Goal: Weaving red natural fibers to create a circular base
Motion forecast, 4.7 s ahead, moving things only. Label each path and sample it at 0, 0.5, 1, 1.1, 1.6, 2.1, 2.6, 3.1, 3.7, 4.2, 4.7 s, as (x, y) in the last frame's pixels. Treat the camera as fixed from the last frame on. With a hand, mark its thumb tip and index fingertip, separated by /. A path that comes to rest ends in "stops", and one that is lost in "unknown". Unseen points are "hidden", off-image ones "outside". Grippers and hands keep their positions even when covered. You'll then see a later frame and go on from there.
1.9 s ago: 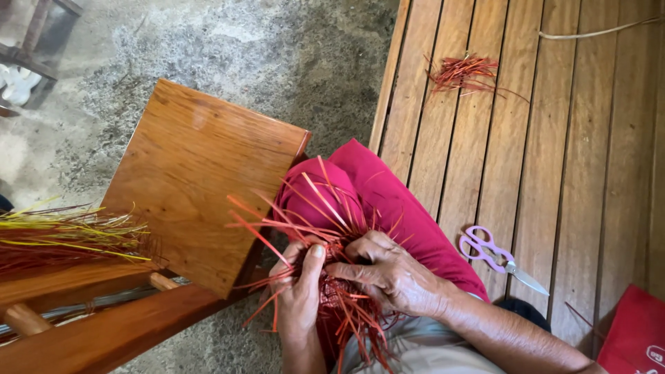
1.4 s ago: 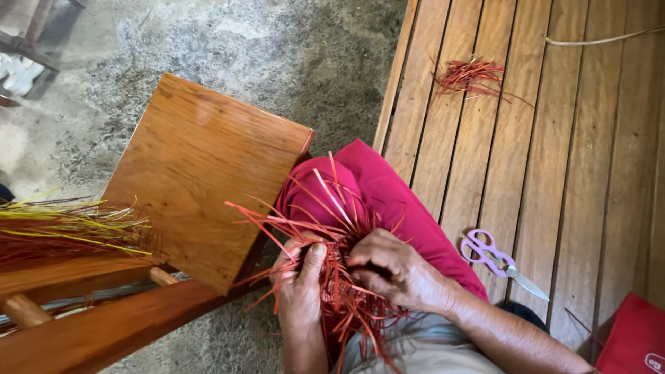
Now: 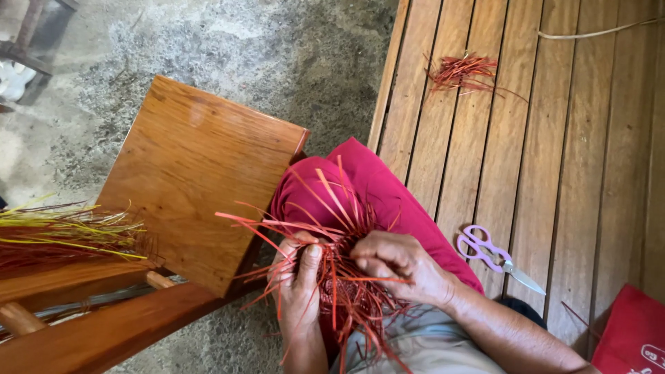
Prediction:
right hand: (361, 265)/(357, 262) (356, 250)/(351, 242) (351, 257)/(344, 235) (350, 255)/(342, 235) (357, 249)/(354, 244) (356, 240)/(354, 240) (359, 246)/(343, 245) (347, 255)/(341, 246) (350, 251)/(350, 240) (346, 265)/(334, 251) (345, 251)/(340, 239)

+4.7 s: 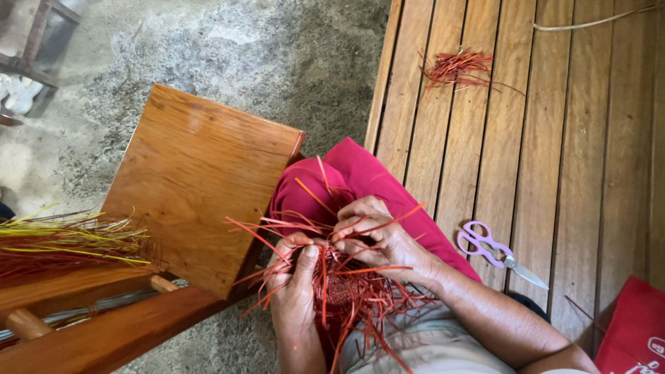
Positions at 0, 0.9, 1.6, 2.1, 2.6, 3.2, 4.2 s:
left hand: (314, 250)/(311, 244) (322, 258)/(306, 245) (325, 264)/(328, 251) (319, 261)/(323, 249) (319, 258)/(325, 252) (316, 258)/(325, 253) (330, 262)/(320, 253)
right hand: (341, 249)/(335, 237) (335, 247)/(333, 246) (331, 246)/(327, 242) (348, 258)/(343, 249) (345, 261)/(338, 252) (344, 270)/(325, 257) (334, 255)/(330, 247)

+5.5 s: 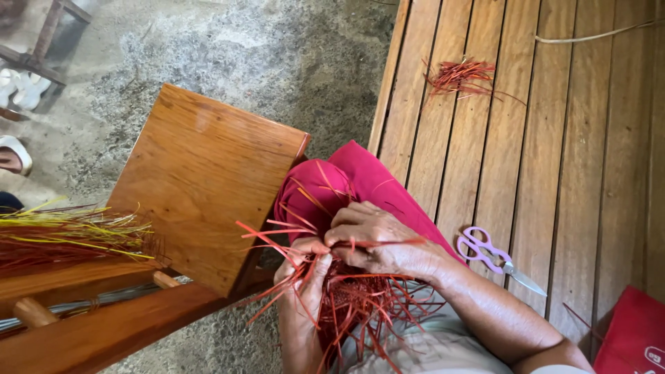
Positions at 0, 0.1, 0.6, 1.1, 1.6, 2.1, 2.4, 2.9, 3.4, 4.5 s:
left hand: (330, 257)/(327, 252) (330, 259)/(323, 248) (319, 255)/(322, 246) (333, 261)/(329, 248) (318, 253)/(320, 243) (313, 249)/(316, 242) (319, 253)/(320, 246) (328, 261)/(322, 244) (328, 257)/(326, 248) (317, 245)/(312, 245)
right hand: (340, 254)/(331, 241) (341, 256)/(334, 248) (336, 257)/(330, 251) (336, 256)/(328, 247) (345, 271)/(340, 257) (350, 270)/(339, 260) (349, 258)/(346, 246) (329, 252)/(317, 241) (335, 246)/(335, 236) (357, 276)/(344, 263)

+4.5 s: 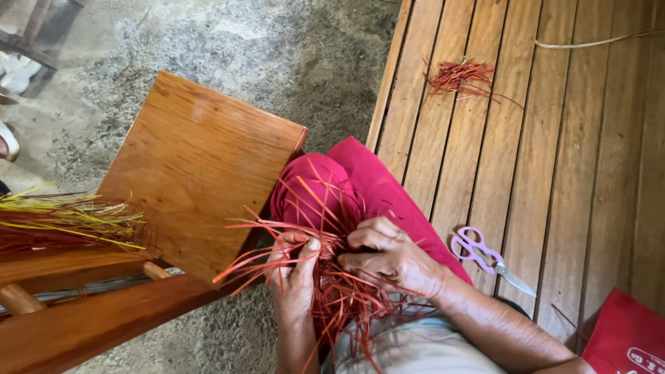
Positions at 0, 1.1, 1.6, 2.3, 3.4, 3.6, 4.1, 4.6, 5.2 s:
red woven fiber base: (332, 276) (318, 285) (325, 271) (329, 275) (324, 272) (324, 272) (327, 272) (329, 273) (332, 275)
left hand: (314, 244)/(309, 243) (323, 243)/(314, 227) (308, 236)/(306, 220) (318, 251)/(321, 242) (305, 243)/(315, 236) (301, 241)/(318, 241) (313, 250)/(303, 235) (315, 252)/(318, 244) (323, 255)/(325, 247)
right hand: (355, 276)/(342, 262) (338, 313)/(315, 290) (347, 299)/(335, 280) (341, 261)/(333, 250) (339, 270)/(328, 257) (341, 269)/(324, 252) (344, 274)/(330, 259) (345, 269)/(335, 256) (340, 258)/(341, 252)

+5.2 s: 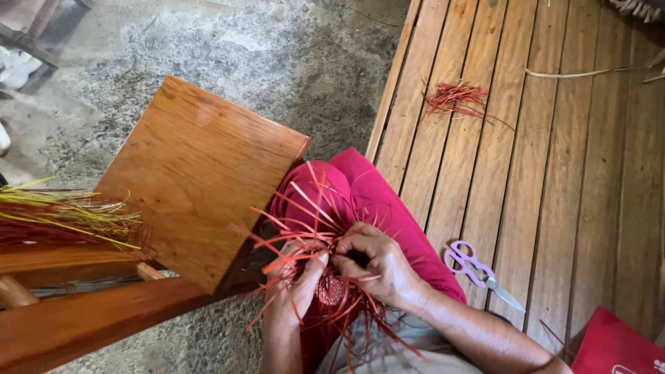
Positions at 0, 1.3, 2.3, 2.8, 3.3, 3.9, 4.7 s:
red woven fiber base: (331, 278) (333, 276) (336, 279) (335, 279) (342, 284) (345, 279) (343, 274)
left hand: (322, 258)/(325, 250) (322, 255)/(315, 246) (328, 254)/(323, 239) (324, 257)/(323, 251) (334, 264)/(330, 247) (334, 252)/(329, 240) (318, 250)/(317, 243)
right hand: (340, 261)/(341, 255) (342, 262)/(338, 253) (339, 264)/(327, 245) (344, 267)/(343, 260) (342, 263)/(338, 259) (335, 255)/(326, 247) (341, 236)/(338, 236)

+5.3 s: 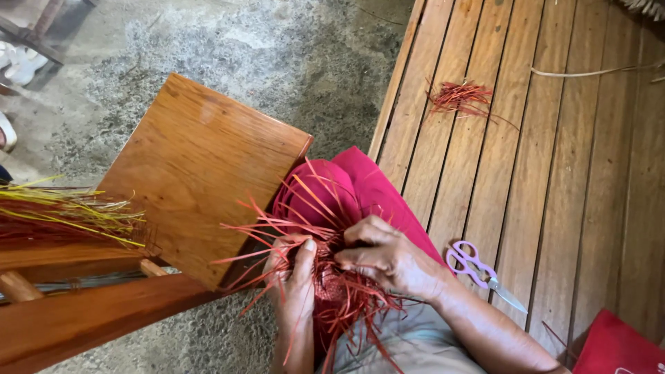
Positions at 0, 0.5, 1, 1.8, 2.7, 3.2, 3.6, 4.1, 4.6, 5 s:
red woven fiber base: (332, 273) (332, 277) (319, 272) (325, 279) (325, 279) stops
left hand: (308, 247)/(305, 241) (322, 246)/(302, 231) (300, 238)/(302, 224) (311, 253)/(315, 241) (312, 250)/(317, 244) (317, 254)/(317, 248) (305, 247)/(308, 243) (319, 252)/(317, 247) (314, 249)/(316, 245) (315, 248)/(318, 246)
right hand: (352, 266)/(338, 262) (380, 279)/(347, 258) (333, 289)/(325, 276) (334, 278)/(327, 260) (334, 273)/(324, 246) (334, 266)/(325, 241) (345, 257)/(333, 251) (347, 278)/(331, 262) (361, 278)/(339, 272) (338, 258)/(337, 245)

